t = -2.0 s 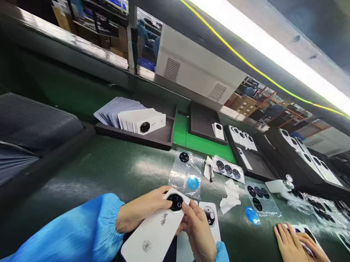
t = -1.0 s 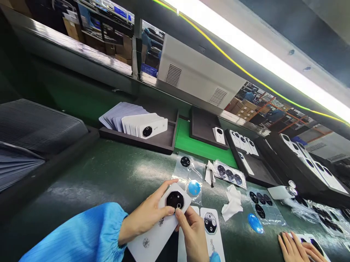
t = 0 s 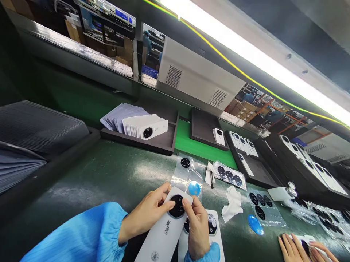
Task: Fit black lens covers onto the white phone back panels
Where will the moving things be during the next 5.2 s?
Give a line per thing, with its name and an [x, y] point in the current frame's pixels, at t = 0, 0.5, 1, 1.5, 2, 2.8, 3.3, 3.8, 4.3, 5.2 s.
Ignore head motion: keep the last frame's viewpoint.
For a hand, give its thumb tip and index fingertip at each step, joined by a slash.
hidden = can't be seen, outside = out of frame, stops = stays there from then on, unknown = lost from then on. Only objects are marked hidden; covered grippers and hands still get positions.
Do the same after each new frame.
white phone back panel: [164, 232] [161, 238] [167, 228] [165, 209] [148, 128] stops
white phone back panel: [183, 244] [183, 244] [183, 244] [183, 244] [183, 244] [183, 244] [190, 243] [169, 224] [162, 216] [161, 215]
left hand: [178, 200]/[170, 201] [178, 195]/[162, 200] [175, 188]/[163, 195] [165, 185]/[159, 189] [153, 130]/[157, 128] [190, 241]/[192, 213] [185, 248]/[192, 216] [168, 219]/[171, 190] [165, 199]/[164, 182] [164, 195]/[165, 181]
right hand: [185, 197]/[182, 204] [175, 195]/[178, 209] [176, 203]/[174, 210] [174, 211]/[170, 206] [210, 220]/[207, 210] [200, 217]/[195, 211] [196, 208]/[194, 211] [183, 159]/[185, 156] [183, 160]/[184, 156] [183, 169]/[183, 159]

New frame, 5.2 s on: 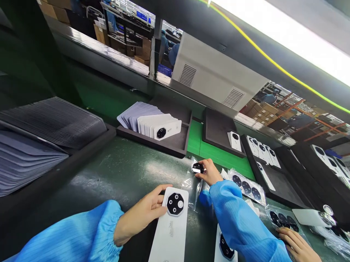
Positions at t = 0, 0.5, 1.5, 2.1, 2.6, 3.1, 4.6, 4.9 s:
white phone back panel: [171, 226] [171, 227] [171, 234] [171, 236] [171, 235] [170, 238] [169, 241] [164, 241]
black lens cover: [198, 168] [200, 170] [202, 203] [200, 206] [196, 207] [180, 215] [178, 216] [177, 216]
left hand: [176, 207]/[177, 188] [172, 209]/[177, 189] [175, 218]/[176, 196] [175, 217]/[177, 194] [175, 218]/[178, 195] [174, 220]/[179, 196] [176, 219]/[180, 196] [169, 213]/[172, 192]
right hand: [195, 174]/[196, 164] [199, 177]/[198, 167] [202, 212]/[200, 196] [201, 215]/[199, 199] [195, 216]/[194, 199] [183, 228]/[180, 206] [179, 229]/[175, 206] [175, 229]/[177, 207]

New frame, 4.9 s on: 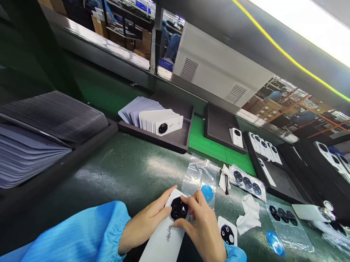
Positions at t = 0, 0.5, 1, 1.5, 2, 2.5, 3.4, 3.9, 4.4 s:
white phone back panel: [167, 232] [159, 235] [157, 237] [159, 242] [158, 247] [160, 247] [162, 252] [170, 232] [173, 233]
black lens cover: [179, 209] [174, 211] [173, 213] [175, 217] [174, 221] [173, 223] [172, 226] [180, 211] [180, 211]
left hand: [171, 206]/[175, 186] [169, 203]/[175, 190] [172, 199]/[173, 186] [180, 210]/[179, 195] [174, 239]/[181, 198] [171, 240]/[178, 190] [178, 204]/[171, 214] [180, 217]/[180, 201] [182, 201]/[171, 209]
right hand: [177, 221]/[179, 201] [166, 229]/[175, 204] [170, 217]/[177, 200] [187, 218]/[178, 212] [188, 223]/[181, 224] [181, 220]/[180, 226] [184, 211]/[181, 226] [178, 219]/[179, 203] [186, 212]/[179, 201]

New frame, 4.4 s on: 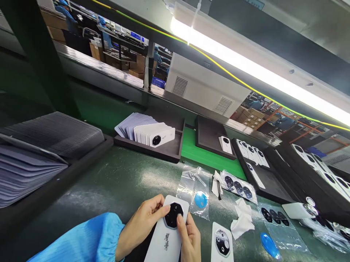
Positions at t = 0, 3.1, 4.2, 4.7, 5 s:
white phone back panel: [167, 235] [159, 136] stops
black lens cover: [173, 215] [158, 141] stops
clear sheet of black lens covers: [238, 187] [238, 187] [233, 183] [264, 171] [221, 176]
left hand: [174, 203]/[165, 214] outside unknown
right hand: [179, 215]/[172, 207] [252, 205]/[247, 204] [233, 187]/[235, 183] [259, 169]/[264, 166] [233, 177]/[224, 173]

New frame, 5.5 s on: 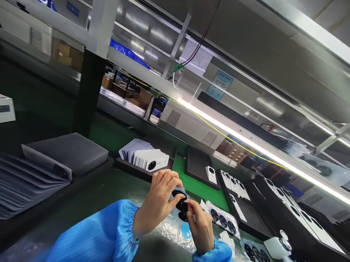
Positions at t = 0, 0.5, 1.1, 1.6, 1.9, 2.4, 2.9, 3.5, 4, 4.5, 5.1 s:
clear sheet of black lens covers: [182, 205] [181, 206] [179, 208] [171, 216] [173, 216] [184, 199] [168, 222] [182, 220] [185, 233] [184, 210] [181, 216]
left hand: [179, 189]/[181, 189] [178, 188]/[179, 191] [174, 182]/[176, 190] [173, 187]/[176, 196] [174, 189]/[176, 198] [175, 188]/[178, 193] [173, 182]/[172, 187] [182, 201]/[179, 195] [188, 219]/[184, 213] [188, 185]/[187, 183] unknown
right hand: [189, 206]/[182, 201] [188, 207]/[181, 203] [187, 209]/[180, 208] [180, 218]/[173, 219] [181, 218]/[174, 219] [181, 195]/[179, 188] [188, 189]/[188, 196] [197, 192]/[199, 199] [195, 204]/[196, 205] [197, 218]/[202, 218] [200, 209]/[200, 210]

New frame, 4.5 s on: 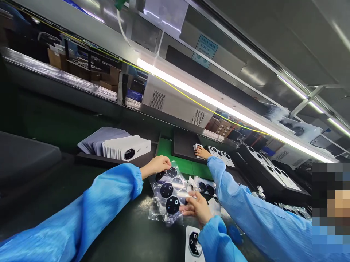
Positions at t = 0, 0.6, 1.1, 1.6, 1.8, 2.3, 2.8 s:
clear sheet of black lens covers: [171, 190] [169, 195] [168, 199] [168, 198] [164, 203] [165, 202] [169, 196]
right hand: [183, 196]/[188, 194] [188, 185]/[188, 186] [184, 177]/[184, 176] [178, 184]/[178, 183] [175, 193]/[176, 192] [179, 185]/[179, 186] [180, 179]/[180, 179]

